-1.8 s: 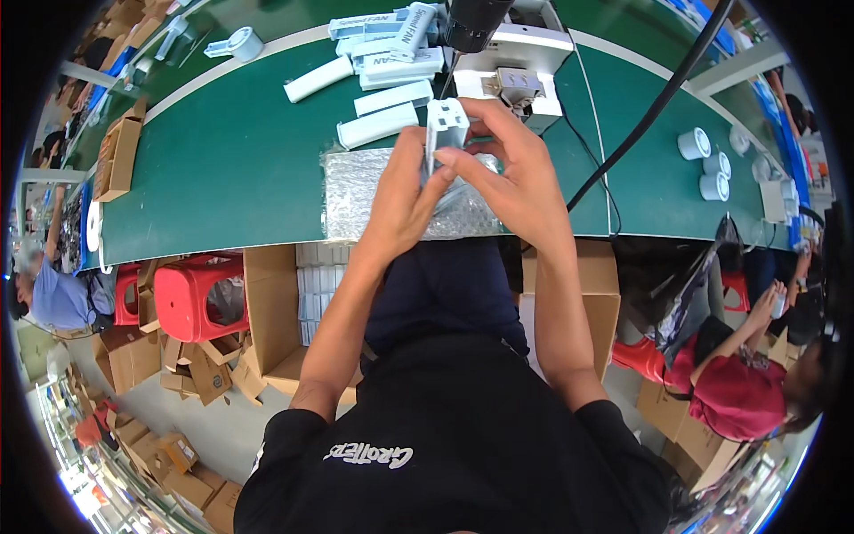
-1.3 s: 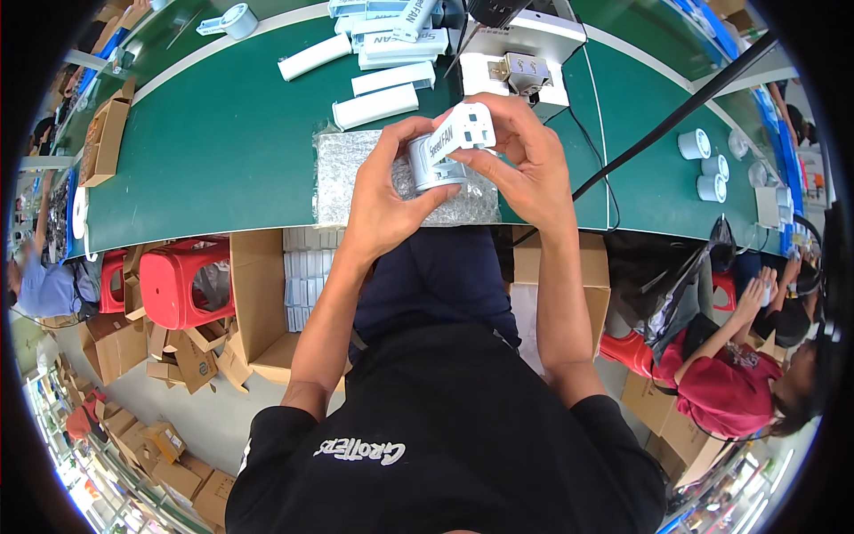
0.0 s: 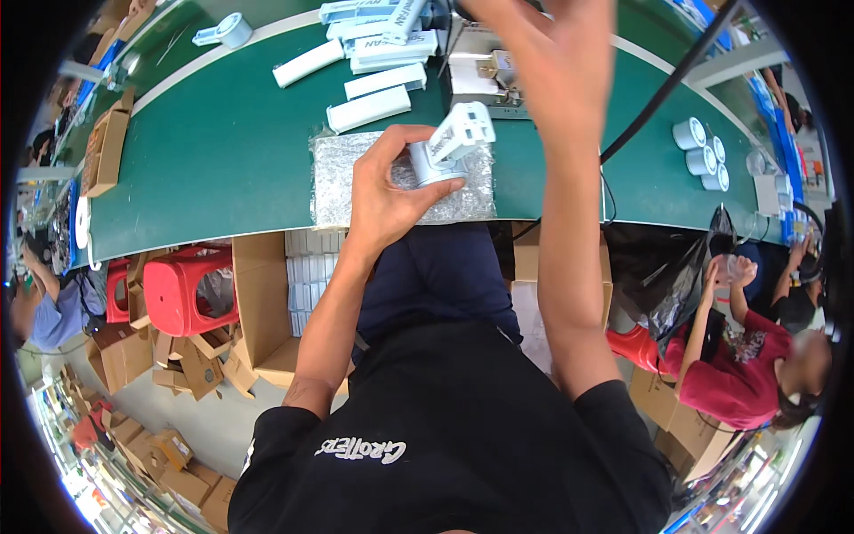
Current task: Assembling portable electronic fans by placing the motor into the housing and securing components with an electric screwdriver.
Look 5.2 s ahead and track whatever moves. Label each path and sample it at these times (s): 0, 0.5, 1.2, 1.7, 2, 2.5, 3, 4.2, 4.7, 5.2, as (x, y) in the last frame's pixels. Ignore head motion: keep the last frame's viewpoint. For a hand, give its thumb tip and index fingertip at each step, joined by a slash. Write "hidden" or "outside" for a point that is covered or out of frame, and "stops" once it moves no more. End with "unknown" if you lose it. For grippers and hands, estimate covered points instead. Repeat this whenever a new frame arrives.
light blue handheld fan: (447, 144) (435, 149) (444, 136) (450, 138) (450, 139) (438, 139) (437, 138) (443, 149) (442, 135) (443, 126)
black electric screwdriver: (556, 11) (635, 31) (638, 38) (617, 41) (609, 40) (651, 41) (576, 24) (520, 45) (584, 17) (687, 50)

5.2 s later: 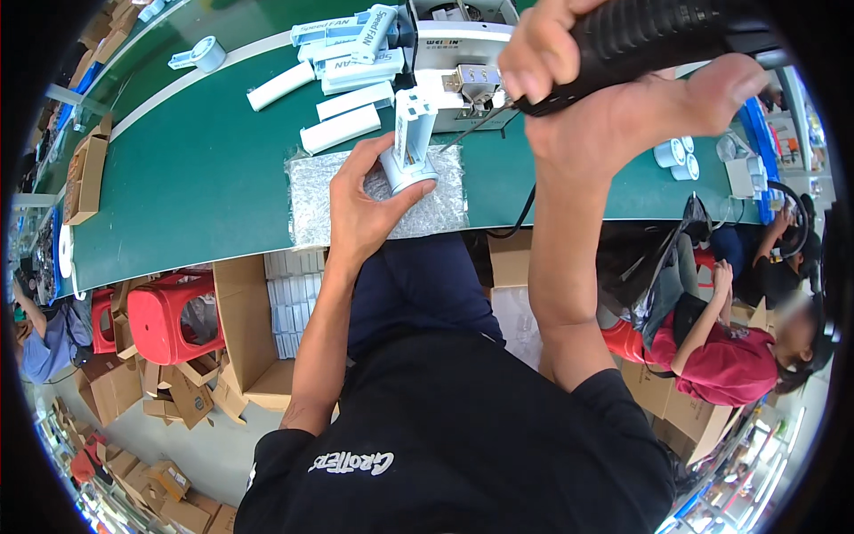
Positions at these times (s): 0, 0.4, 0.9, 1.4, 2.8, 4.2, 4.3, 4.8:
light blue handheld fan: (411, 140) (410, 144) (420, 147) (415, 160) (230, 31) stops
black electric screwdriver: (647, 43) (505, 41) (503, 41) outside outside stops
bunch of light blue fan heads: (671, 150) (671, 150) (671, 150) (671, 150) (672, 136) outside outside outside
light blue cylindrical fan head: (685, 168) (685, 168) (685, 168) (685, 168) (685, 168) (685, 168) (682, 166) (671, 154)
left hand: (430, 188)/(401, 141) (432, 187)/(402, 141) (436, 190)/(407, 143) (407, 191)/(381, 154) (207, 74)/(217, 60) (259, 80)/(266, 74) (256, 81)/(263, 76) (277, 67)/(284, 56)
right hand: (762, 77)/outside outside/(449, 16) outside (492, 35)/(453, 13) (635, 146)/(657, 128) outside outside (657, 139)/(678, 141)

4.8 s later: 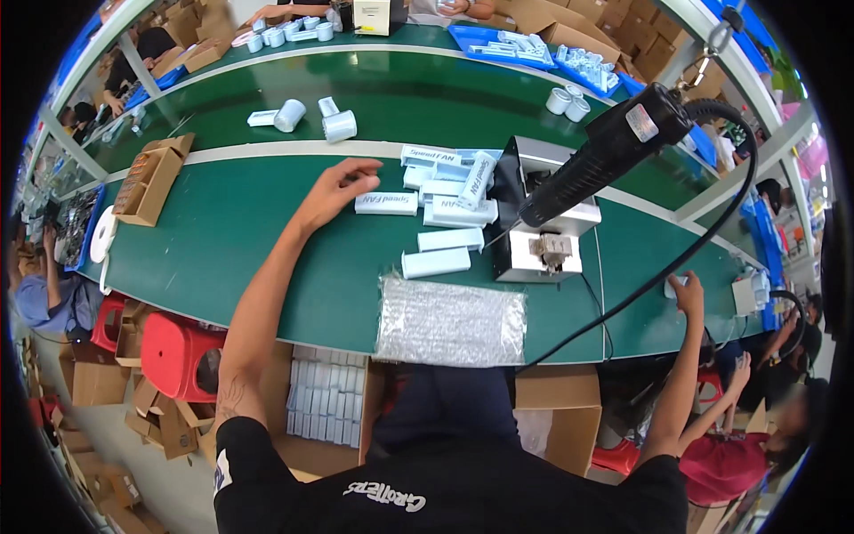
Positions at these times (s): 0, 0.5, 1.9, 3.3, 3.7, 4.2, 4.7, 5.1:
light blue cylindrical fan head: (677, 286) (519, 371) (519, 308) (483, 314) (501, 336) (481, 331) stops
light blue fan handle shell: (387, 203) (356, 254) (440, 267) (463, 289) (477, 311) (514, 305) (519, 325) (519, 331)
left hand: (371, 182)/(375, 171) (347, 262)/(361, 239) (419, 252)/(433, 258) (489, 292)/(474, 245) (479, 317)/(480, 260) (514, 337)/(493, 277) (499, 354)/(495, 305) (500, 356)/(500, 309)
right hand: (666, 276)/(684, 273) (559, 384)/(509, 337) (518, 334)/(535, 285) (468, 344)/(503, 320) (457, 360)/(495, 336) (508, 331)/(519, 294) (510, 335)/(525, 302) (513, 339)/(525, 309)

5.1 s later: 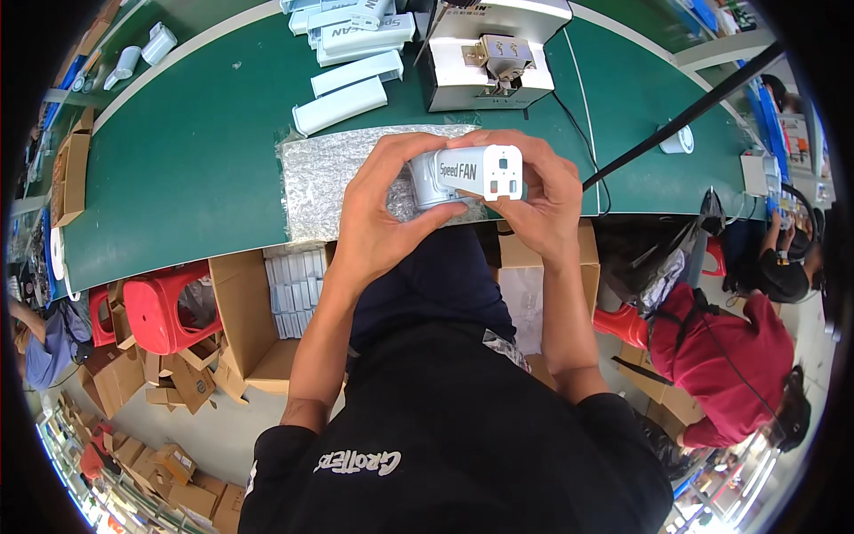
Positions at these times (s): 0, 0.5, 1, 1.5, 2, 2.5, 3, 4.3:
black electric screwdriver: hidden hidden hidden hidden (733, 61) outside (687, 18) outside
light blue cylindrical fan head: (431, 182) (437, 187) (437, 188) (446, 188) (417, 161) stops
light blue fan handle shell: (476, 172) (486, 175) (489, 175) (487, 157) (412, 123) (422, 116) (439, 110) (432, 114)
left hand: (457, 209)/(443, 143) (466, 212)/(457, 150) (468, 212)/(455, 151) (470, 208)/(460, 147) (441, 176)/(408, 128) (440, 175)/(407, 125) (451, 168)/(416, 120) (448, 172)/(414, 125)
right hand: (469, 184)/(478, 140) (476, 187)/(483, 141) (479, 188)/(486, 143) (525, 150)/(529, 88) unknown

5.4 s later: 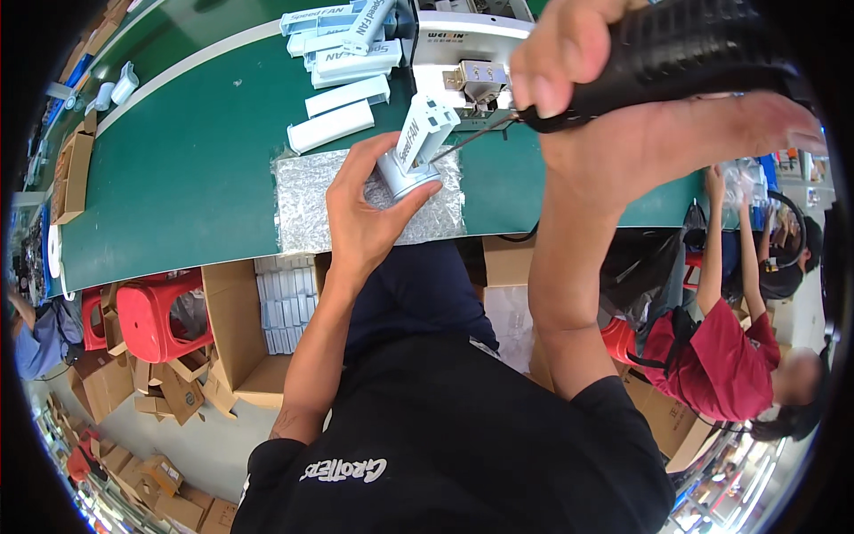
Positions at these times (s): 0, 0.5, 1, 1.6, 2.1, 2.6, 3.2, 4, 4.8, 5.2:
black electric screwdriver: (660, 60) (558, 47) (668, 18) (657, 25) (558, 45) (518, 23) (705, 63) outside stops
light blue cylindrical fan head: (408, 176) (407, 177) (403, 178) (402, 171) (408, 175) (400, 171) (400, 171) (163, 42) (236, 9) (207, 18)
light blue fan handle shell: (423, 131) (415, 138) (418, 134) (411, 125) (414, 129) (407, 126) (421, 121) (139, 31) outside outside
left hand: (433, 186)/(401, 141) (431, 188)/(399, 143) (432, 188)/(400, 143) (429, 185)/(397, 139) (432, 188)/(401, 141) (429, 184)/(397, 138) (435, 166)/(399, 122) (161, 43)/(175, 38) (194, 20)/(199, 21) (181, 30)/(180, 31)

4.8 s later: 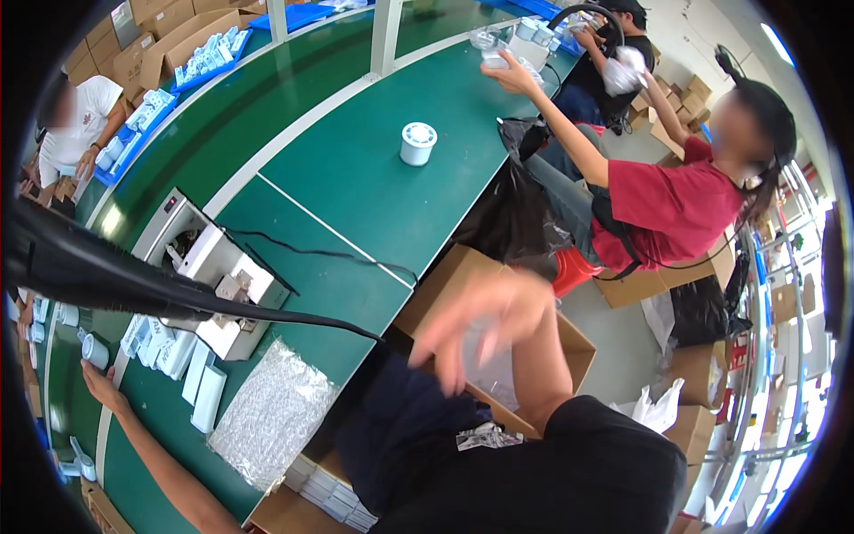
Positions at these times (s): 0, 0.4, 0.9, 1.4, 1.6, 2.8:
light blue cylindrical fan head: (95, 354) (86, 375) stops
light blue fan handle shell: (83, 335) (74, 351) stops
light blue cylindrical fan head: (418, 143) (418, 143) (418, 143) (418, 143) (411, 144) (269, 385)
left hand: (81, 356)/(84, 352) (80, 370)/(80, 368) (84, 361)/(82, 356) (89, 378)/(86, 375) (94, 365)/(91, 364) (75, 331)/(62, 300)
right hand: (474, 336)/(411, 324) (425, 138)/(450, 121) (478, 97)/(458, 114) (453, 135)/(462, 126) (421, 141)/(442, 122) (301, 374)/(279, 323)

